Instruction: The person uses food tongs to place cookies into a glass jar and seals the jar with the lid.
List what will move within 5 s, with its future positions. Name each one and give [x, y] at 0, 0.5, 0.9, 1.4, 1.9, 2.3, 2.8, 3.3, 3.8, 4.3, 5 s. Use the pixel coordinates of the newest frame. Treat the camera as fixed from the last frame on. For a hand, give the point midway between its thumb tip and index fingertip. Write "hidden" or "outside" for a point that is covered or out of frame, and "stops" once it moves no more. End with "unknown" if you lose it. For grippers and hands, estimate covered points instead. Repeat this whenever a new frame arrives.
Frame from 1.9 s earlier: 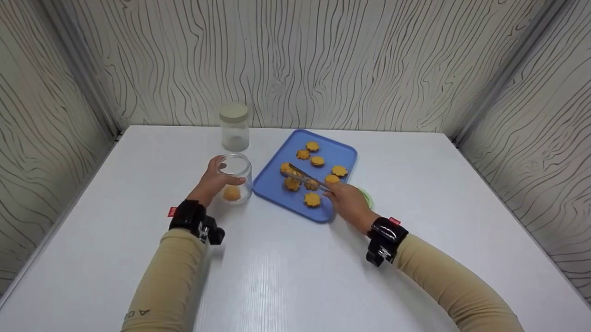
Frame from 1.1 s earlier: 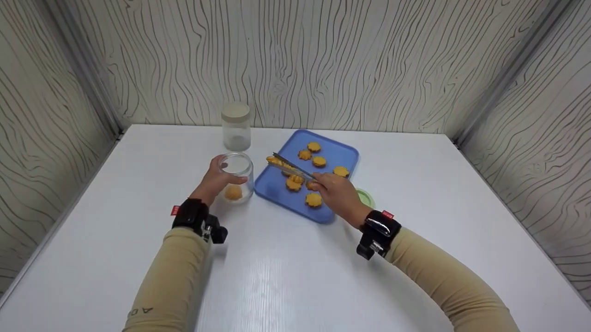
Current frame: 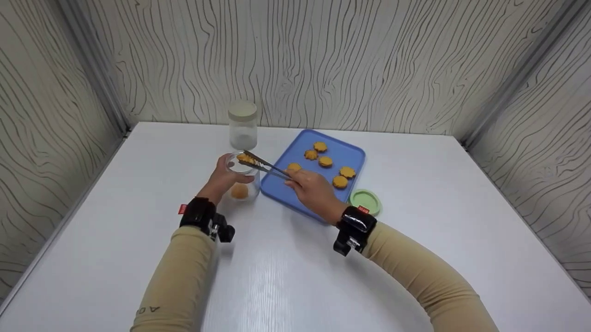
metal food tongs: [268, 168] [264, 167] [268, 167] [291, 164] [314, 174] [318, 177] [320, 181] [322, 184] [321, 181] [319, 178] [314, 174]
yellow flower-shaped cookie: [246, 159] [242, 158] [248, 187] stops
yellow flower-shaped cookie: [305, 176] [305, 176] [305, 176] [305, 176] [305, 176] [305, 176] [305, 176] [304, 176] [305, 173] [302, 167] [295, 163]
right hand: [292, 186] [287, 186] [289, 184] [312, 184] [333, 192] [339, 195] [340, 199] [337, 203] [339, 204] [339, 200] [333, 194]

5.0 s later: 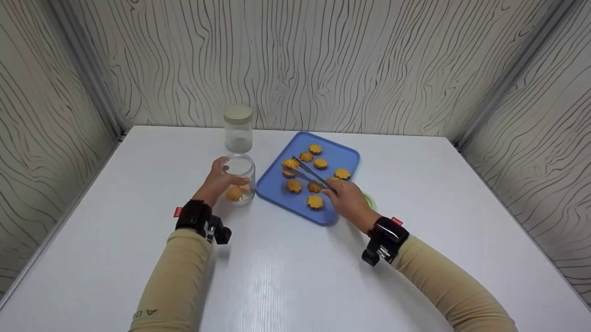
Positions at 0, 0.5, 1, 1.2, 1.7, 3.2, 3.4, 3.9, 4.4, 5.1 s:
metal food tongs: [309, 175] [297, 169] [277, 168] [273, 168] [266, 169] [314, 190] [314, 191] [313, 192] [311, 182] [301, 171]
yellow flower-shaped cookie: [290, 165] [276, 157] [255, 157] [250, 158] [242, 163] hidden hidden hidden hidden hidden
yellow flower-shaped cookie: [294, 185] [294, 185] [294, 185] [294, 185] [294, 185] [294, 185] [294, 185] [294, 184] [291, 172] [281, 160]
right hand: [328, 195] [317, 189] [300, 186] [295, 187] [287, 186] [331, 209] [330, 210] [329, 210] [328, 202] [318, 191]

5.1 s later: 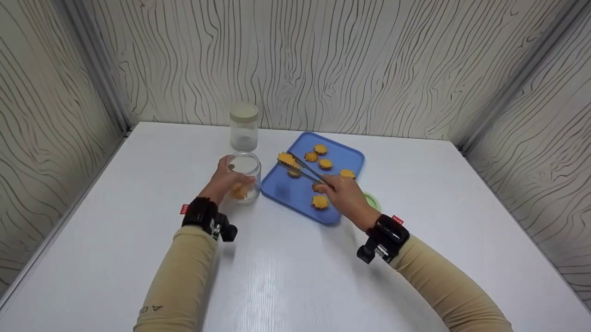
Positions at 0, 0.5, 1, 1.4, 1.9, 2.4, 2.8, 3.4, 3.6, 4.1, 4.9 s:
metal food tongs: [307, 171] [293, 167] [280, 167] [275, 168] [274, 166] [287, 167] [296, 170] [301, 173] [302, 174] [306, 176] [311, 178]
yellow flower-shaped cookie: [286, 160] [272, 155] [259, 157] [252, 159] hidden hidden hidden hidden hidden hidden hidden
right hand: [323, 191] [313, 186] [302, 185] [295, 187] [295, 185] [307, 186] [315, 189] [320, 191] [321, 192] [324, 195] [326, 198]

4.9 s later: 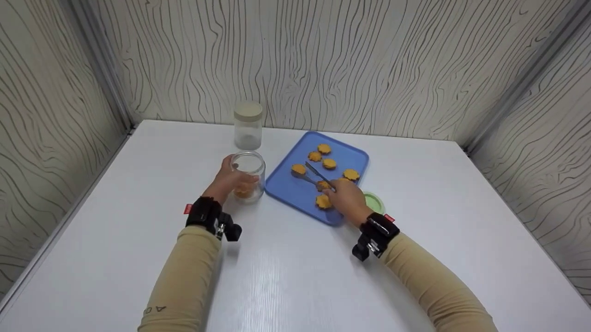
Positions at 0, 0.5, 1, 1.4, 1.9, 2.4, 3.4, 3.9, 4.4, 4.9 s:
metal food tongs: [315, 178] [315, 179] [318, 174] [320, 173] [316, 171] [309, 170] [292, 169] [281, 167] [286, 166] [311, 171]
yellow flower-shaped cookie: [298, 170] [298, 170] [302, 165] [301, 163] [297, 160] [287, 157] [269, 156] [258, 156] hidden hidden
right hand: [330, 198] [328, 198] [333, 195] [335, 193] [332, 193] [324, 192] [311, 187] [302, 186] [306, 185] [330, 192]

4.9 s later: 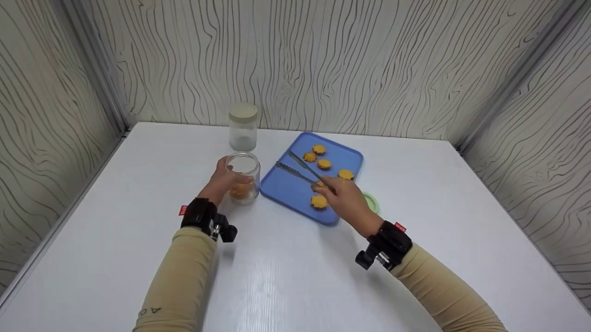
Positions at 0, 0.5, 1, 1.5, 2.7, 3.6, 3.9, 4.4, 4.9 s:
metal food tongs: [306, 172] [321, 176] [332, 178] [339, 182] [341, 198] [340, 207] [340, 208] [341, 207] [339, 197]
yellow flower-shaped cookie: [319, 202] [319, 202] [319, 202] [319, 202] [319, 202] [319, 202] [319, 202] [319, 199] [318, 187]
right hand: [325, 191] [340, 195] [351, 197] [359, 202] [360, 216] [359, 224] [358, 224] [358, 225] [357, 216]

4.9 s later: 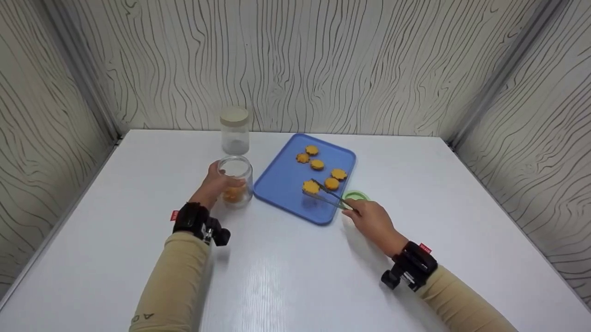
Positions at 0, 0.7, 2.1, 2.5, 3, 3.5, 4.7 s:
metal food tongs: [331, 196] [323, 182] [273, 171] [262, 171] [259, 173] [275, 173] [311, 173]
yellow flower-shaped cookie: [310, 187] [301, 172] [249, 161] [238, 161] hidden hidden hidden
right hand: [350, 215] [343, 201] [294, 188] [282, 187] [280, 188] [295, 190] [328, 190]

